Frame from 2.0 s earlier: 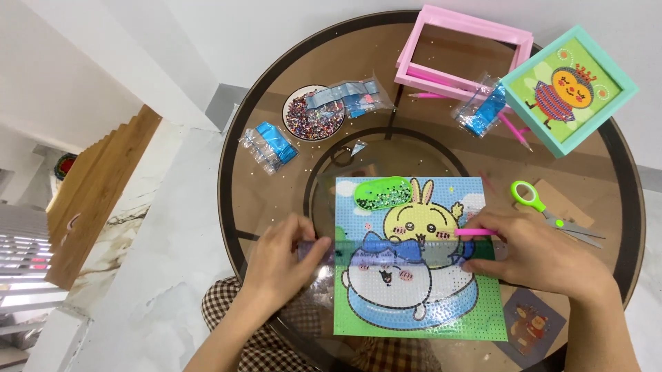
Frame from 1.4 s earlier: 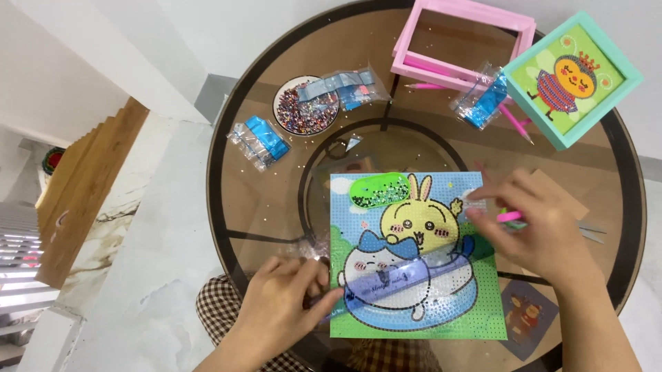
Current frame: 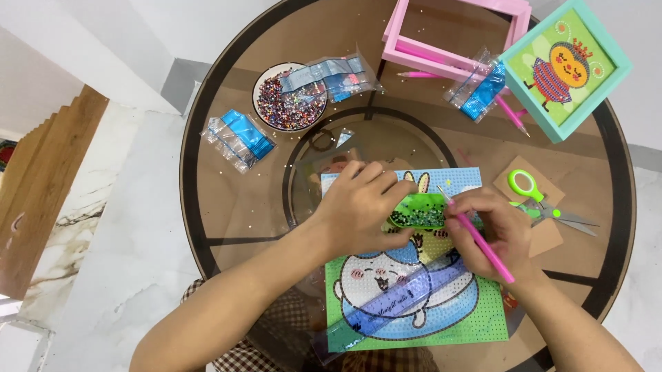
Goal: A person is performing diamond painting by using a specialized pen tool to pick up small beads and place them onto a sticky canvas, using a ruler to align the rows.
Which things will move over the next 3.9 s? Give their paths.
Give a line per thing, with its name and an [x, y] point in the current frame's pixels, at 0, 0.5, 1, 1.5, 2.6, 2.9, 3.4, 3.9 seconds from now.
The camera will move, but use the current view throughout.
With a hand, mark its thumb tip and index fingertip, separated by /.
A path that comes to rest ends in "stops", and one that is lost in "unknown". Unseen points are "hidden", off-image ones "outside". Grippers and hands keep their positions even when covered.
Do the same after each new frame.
green bead tray: [418, 211] [417, 209] [417, 209] [418, 209] [419, 205] [418, 204] [415, 205] [412, 198]
pink diamond painting pen: [479, 241] [459, 237] [463, 237] [462, 236] [481, 236] [476, 228] [471, 224] [472, 252]
left hand: [412, 227]/[406, 192] [408, 223]/[412, 190] [407, 225]/[410, 190] [408, 224]/[412, 191] [416, 222]/[415, 184] [416, 223]/[413, 184] [415, 225]/[412, 184] [409, 216]/[405, 177]
right hand: [449, 218]/[448, 211] [419, 228]/[408, 224] [418, 230]/[409, 226] [416, 229]/[409, 224] [431, 230]/[423, 223] [431, 219]/[424, 214] [430, 212]/[424, 205] [427, 251]/[419, 258]

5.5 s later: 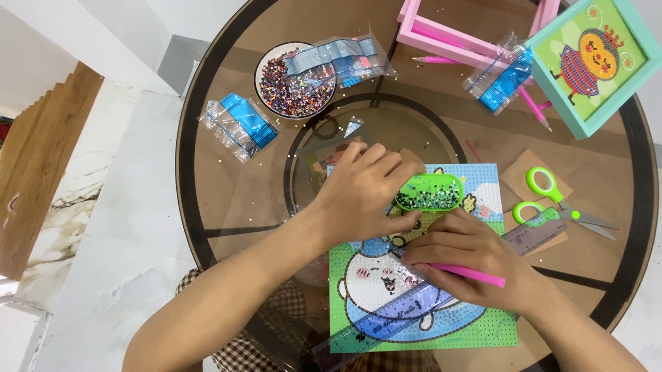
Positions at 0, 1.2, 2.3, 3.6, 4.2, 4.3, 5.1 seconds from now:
pink diamond painting pen: [461, 272] [562, 226] [495, 194] [491, 200] [479, 214] stops
left hand: [422, 209]/[418, 170] outside [411, 220]/[409, 174] [411, 220]/[407, 176] [411, 220]/[416, 172] [408, 218]/[418, 173] [408, 216]/[423, 176]
right hand: [411, 271]/[400, 261] [511, 194]/[499, 191] [476, 193]/[465, 189] [469, 198]/[459, 195] [459, 210]/[448, 207] stops

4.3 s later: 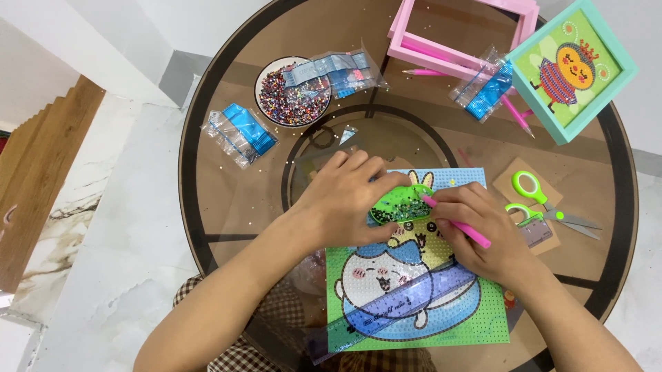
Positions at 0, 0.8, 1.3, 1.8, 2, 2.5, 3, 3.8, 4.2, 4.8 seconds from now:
pink diamond painting pen: [457, 221] [458, 220] [452, 227] [452, 225] [453, 226] [462, 226] [449, 263] [437, 267] [523, 255] [560, 229]
left hand: [394, 226]/[402, 183] [394, 224]/[407, 186] [393, 226]/[406, 187] [393, 225]/[404, 186] [392, 226]/[405, 183] [392, 225]/[393, 185] [395, 224]/[392, 179] [396, 224]/[392, 179] [390, 225]/[389, 174] [325, 333]/[294, 321]
right hand: [439, 218]/[428, 217] [441, 217]/[430, 217] [437, 223]/[424, 223] [438, 222]/[424, 221] [440, 221]/[424, 222] [446, 224]/[434, 229] [433, 265]/[417, 264] [415, 267]/[411, 272] [497, 251]/[477, 250] [515, 231]/[548, 240]

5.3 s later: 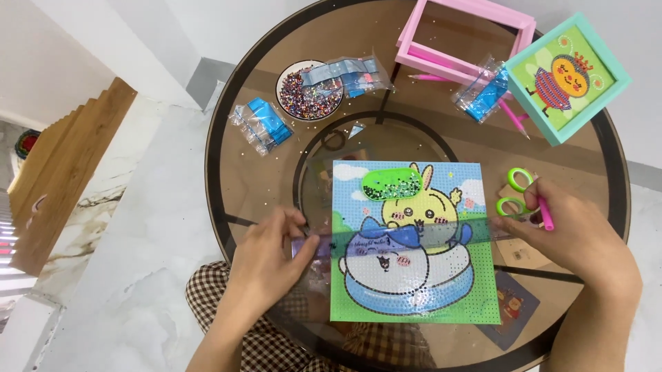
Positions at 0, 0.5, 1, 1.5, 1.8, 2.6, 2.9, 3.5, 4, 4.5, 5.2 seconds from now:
transparent purple ruler: [405, 238] [415, 270] stops
green bead tray: [391, 184] [391, 184] [392, 183] [396, 191] [402, 196] stops
pink diamond painting pen: [543, 209] [559, 219] [522, 184] [485, 213] [483, 203] [475, 203] [476, 203] [480, 205] [482, 206] [462, 253] [443, 251]
left hand: [315, 238]/[300, 228] [321, 281]/[308, 244] [394, 201]/[383, 153] [390, 207]/[386, 173] [393, 210]/[390, 179] stops
right hand: [498, 221]/[541, 222] [504, 237]/[559, 234] [518, 178]/[512, 164] [458, 208]/[446, 199] [447, 196]/[444, 192] [440, 198]/[438, 194] [440, 197]/[440, 195] [446, 195]/[443, 194] [446, 195]/[444, 196] [416, 251]/[409, 244] [405, 249]/[399, 244]

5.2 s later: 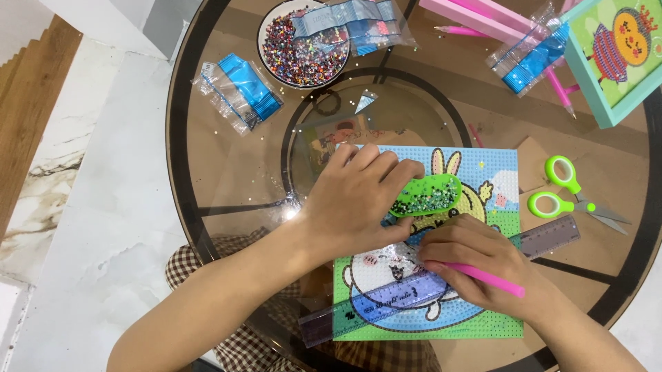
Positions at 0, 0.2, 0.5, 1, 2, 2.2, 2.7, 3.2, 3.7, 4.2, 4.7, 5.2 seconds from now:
transparent purple ruler: [439, 283] [439, 283] [439, 283] [439, 283] [433, 289] [428, 260] [431, 288] [428, 283] stops
green bead tray: [425, 195] [425, 196] [422, 195] [421, 195] [408, 194] [408, 194] [408, 194] [410, 195] [423, 197] stops
pink diamond painting pen: [478, 275] [476, 277] [495, 261] [462, 273] [583, 243] [591, 231] [579, 239] [570, 219] [520, 230] [518, 223] [525, 217] [518, 220]
left hand: [409, 214]/[414, 176] [409, 215]/[415, 177] [408, 216]/[411, 174] [408, 214]/[409, 174] [328, 301]/[321, 274] [322, 257]/[304, 227] [327, 301]/[307, 260] [414, 226]/[403, 152] [414, 221]/[413, 172] stops
right hand: [428, 267]/[419, 259] [426, 271]/[417, 260] [438, 255]/[431, 257] [415, 267]/[411, 262] [530, 252]/[564, 244] [530, 236]/[568, 227] [529, 263]/[562, 240] [569, 189]/[554, 192] [485, 228]/[477, 217] [470, 218]/[469, 208] [476, 210]/[474, 208] [469, 214]/[468, 207]

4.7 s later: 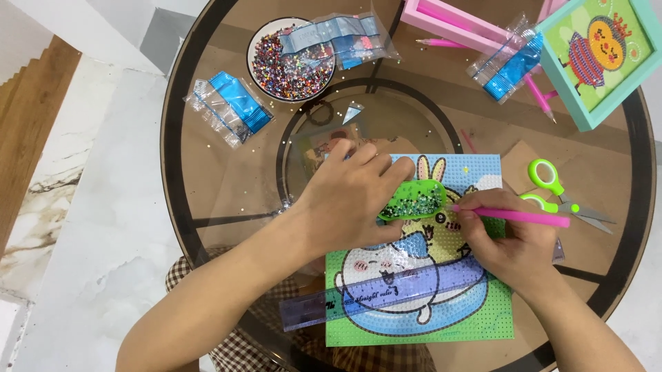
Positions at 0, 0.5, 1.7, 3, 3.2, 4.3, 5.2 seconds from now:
pink diamond painting pen: [509, 215] [502, 218] [508, 219] [488, 227] [499, 233] [491, 232] [489, 232]
right hand: [463, 209]/[461, 208] [456, 213]/[455, 208] [459, 213]/[458, 207] [445, 210]/[455, 199] [454, 209]/[464, 204] [448, 210]/[457, 210] [448, 209]/[452, 209]

